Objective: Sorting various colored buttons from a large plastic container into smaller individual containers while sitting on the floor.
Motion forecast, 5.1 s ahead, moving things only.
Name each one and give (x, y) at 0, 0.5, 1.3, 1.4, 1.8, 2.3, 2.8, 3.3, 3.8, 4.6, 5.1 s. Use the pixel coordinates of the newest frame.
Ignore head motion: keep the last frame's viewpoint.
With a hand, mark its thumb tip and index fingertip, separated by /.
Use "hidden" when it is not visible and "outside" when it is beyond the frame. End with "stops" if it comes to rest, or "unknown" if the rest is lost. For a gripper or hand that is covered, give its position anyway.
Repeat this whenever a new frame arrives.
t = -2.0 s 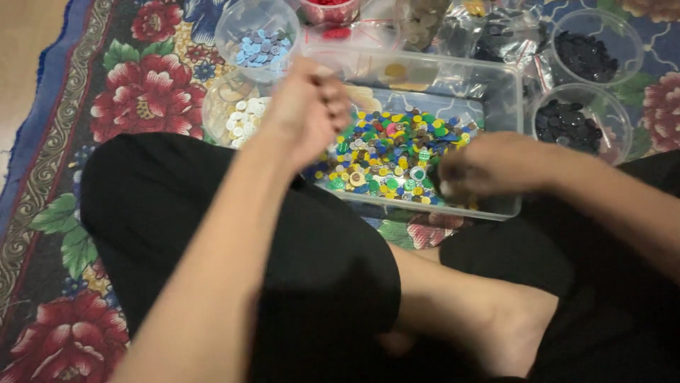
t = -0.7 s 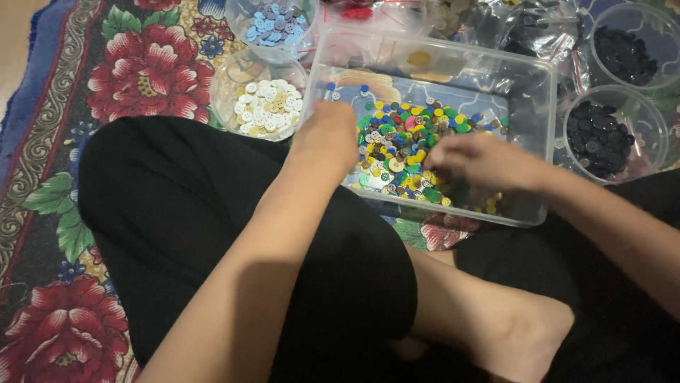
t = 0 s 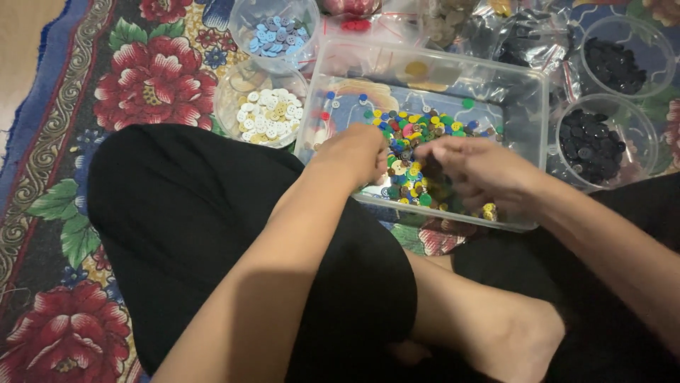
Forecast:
left hand: (379, 178)/(379, 174) (373, 141)/(371, 150) (335, 96)/(335, 113) (347, 117)/(348, 121) (360, 157)/(380, 137) (379, 157)/(398, 158) (374, 145)/(379, 141) (371, 160)/(391, 142) (346, 156)/(346, 148) (353, 141)/(348, 127) (370, 181)/(367, 179)
right hand: (438, 150)/(418, 158) (432, 136)/(429, 163) (459, 167)/(429, 170) (464, 155)/(437, 149) (438, 187)/(423, 180) (453, 188)/(442, 173) (451, 177)/(450, 154) (470, 177)/(473, 163) (485, 187)/(489, 172) (427, 158)/(409, 151) (429, 174)/(420, 185)

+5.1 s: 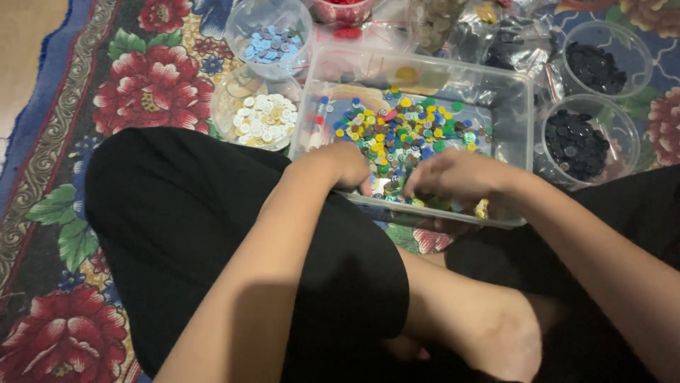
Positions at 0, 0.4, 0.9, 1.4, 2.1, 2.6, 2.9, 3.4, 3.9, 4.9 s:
left hand: (364, 184)/(362, 182) (359, 188)/(347, 180) (365, 157)/(367, 169) (333, 158)/(333, 152) (372, 168)/(362, 172) (382, 190)/(364, 189) (384, 151)/(385, 164) (370, 129)/(376, 127) (372, 134)/(379, 132) (251, 87)/(263, 88)
right hand: (422, 177)/(414, 187) (433, 202)/(425, 211) (406, 172)/(396, 179) (421, 145)/(422, 139) (581, 109)/(584, 105) (456, 185)/(453, 188) (445, 183)/(441, 182) (455, 181)/(455, 163) (472, 170)/(469, 159) (573, 112)/(583, 125)

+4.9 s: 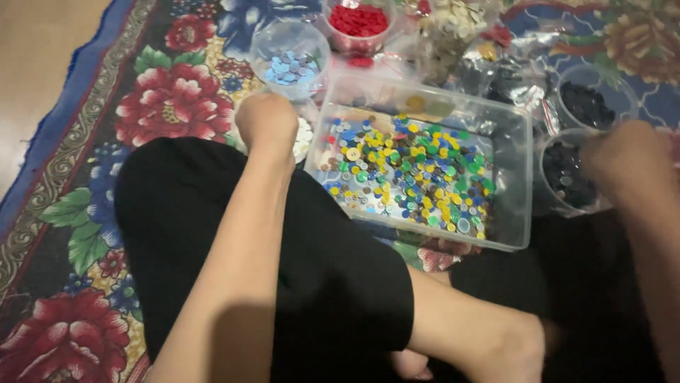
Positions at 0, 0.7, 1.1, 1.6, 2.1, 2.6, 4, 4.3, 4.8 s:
left hand: (274, 101)/(285, 103) (265, 86)/(283, 84) (266, 78)/(283, 74) (312, 79)/(324, 82) (280, 23)/(282, 31) (283, 89)/(281, 87) (414, 56)/(410, 50) (411, 129)/(410, 129) (435, 207)/(436, 202)
right hand: (591, 143)/(599, 156) (313, 64)/(292, 93) (296, 57)/(289, 92) (406, 98)/(404, 99) (402, 202)/(382, 208) (387, 192)/(364, 194) (479, 186)/(473, 164) (448, 208)/(443, 186) (471, 203)/(457, 189)

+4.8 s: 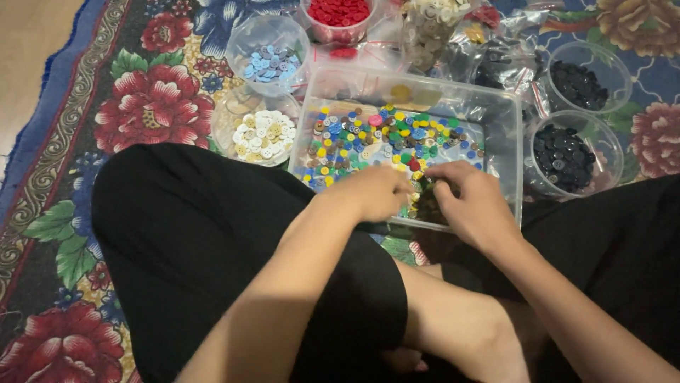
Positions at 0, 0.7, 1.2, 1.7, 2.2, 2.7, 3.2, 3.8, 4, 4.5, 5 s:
left hand: (405, 194)/(408, 189) (347, 173)/(347, 175) (353, 165)/(346, 168) (357, 165)/(353, 167) (374, 191)/(348, 175) (349, 160)/(352, 156) (388, 188)/(393, 178) (339, 168)/(330, 134) (344, 168)/(337, 137) (362, 175)/(369, 181) (372, 185)/(375, 187)
right hand: (439, 187)/(426, 175) (424, 162)/(413, 150) (416, 136)/(413, 138) (568, 141)/(567, 138) (429, 198)/(434, 202) (454, 201)/(450, 197) (414, 206)/(410, 202) (467, 201)/(470, 206) (409, 207)/(412, 209) (413, 206)/(408, 214) (458, 183)/(447, 177)

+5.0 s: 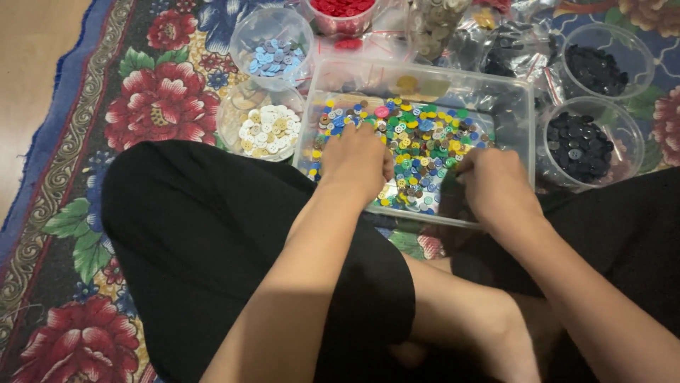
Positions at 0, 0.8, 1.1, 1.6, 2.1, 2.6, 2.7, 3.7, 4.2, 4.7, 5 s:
left hand: (381, 180)/(383, 182) (370, 150)/(360, 145) (355, 142)/(352, 120) (368, 178)/(355, 174) (349, 145)/(329, 117) (384, 162)/(377, 135) (379, 156)/(378, 126) (347, 152)/(340, 137) (425, 148)/(426, 147) (385, 178)/(404, 147) (352, 164)/(355, 137)
right hand: (469, 176)/(457, 170) (561, 114)/(556, 127) (565, 130)/(563, 113) (438, 197)/(438, 202) (473, 154)/(467, 131) (427, 165)/(426, 134) (424, 169)/(416, 140) (452, 162)/(436, 156) (448, 152)/(448, 138) (613, 106)/(611, 124) (468, 144)/(460, 137)

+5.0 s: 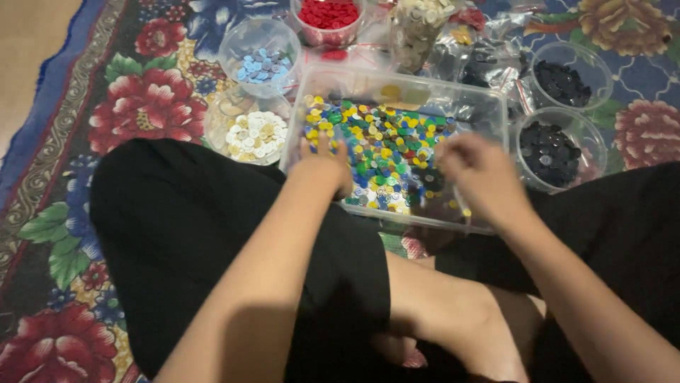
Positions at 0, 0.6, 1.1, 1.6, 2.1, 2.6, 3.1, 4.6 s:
large clear rectangular bin of mixed buttons: (396, 149) (396, 149) (396, 149) (396, 149) (396, 149) (396, 149) (390, 149) (320, 155)
clear round tub of white and cream buttons: (249, 127) (249, 127) (249, 127) (249, 127) (249, 127) (249, 127) (242, 129) (397, 64)
left hand: (339, 169)/(342, 144) (356, 157)/(359, 158) (379, 164)/(374, 131) (369, 181)/(349, 166) (357, 141)/(357, 123) (321, 122)/(331, 107) (284, 143)/(278, 140) (399, 98)/(398, 106)
right hand: (451, 153)/(443, 146) (419, 179)/(412, 186) (420, 179)/(417, 188) (430, 188)/(437, 176) (438, 160)/(431, 133) (430, 183)/(429, 171) (411, 232)/(400, 229) (389, 205)/(394, 181)

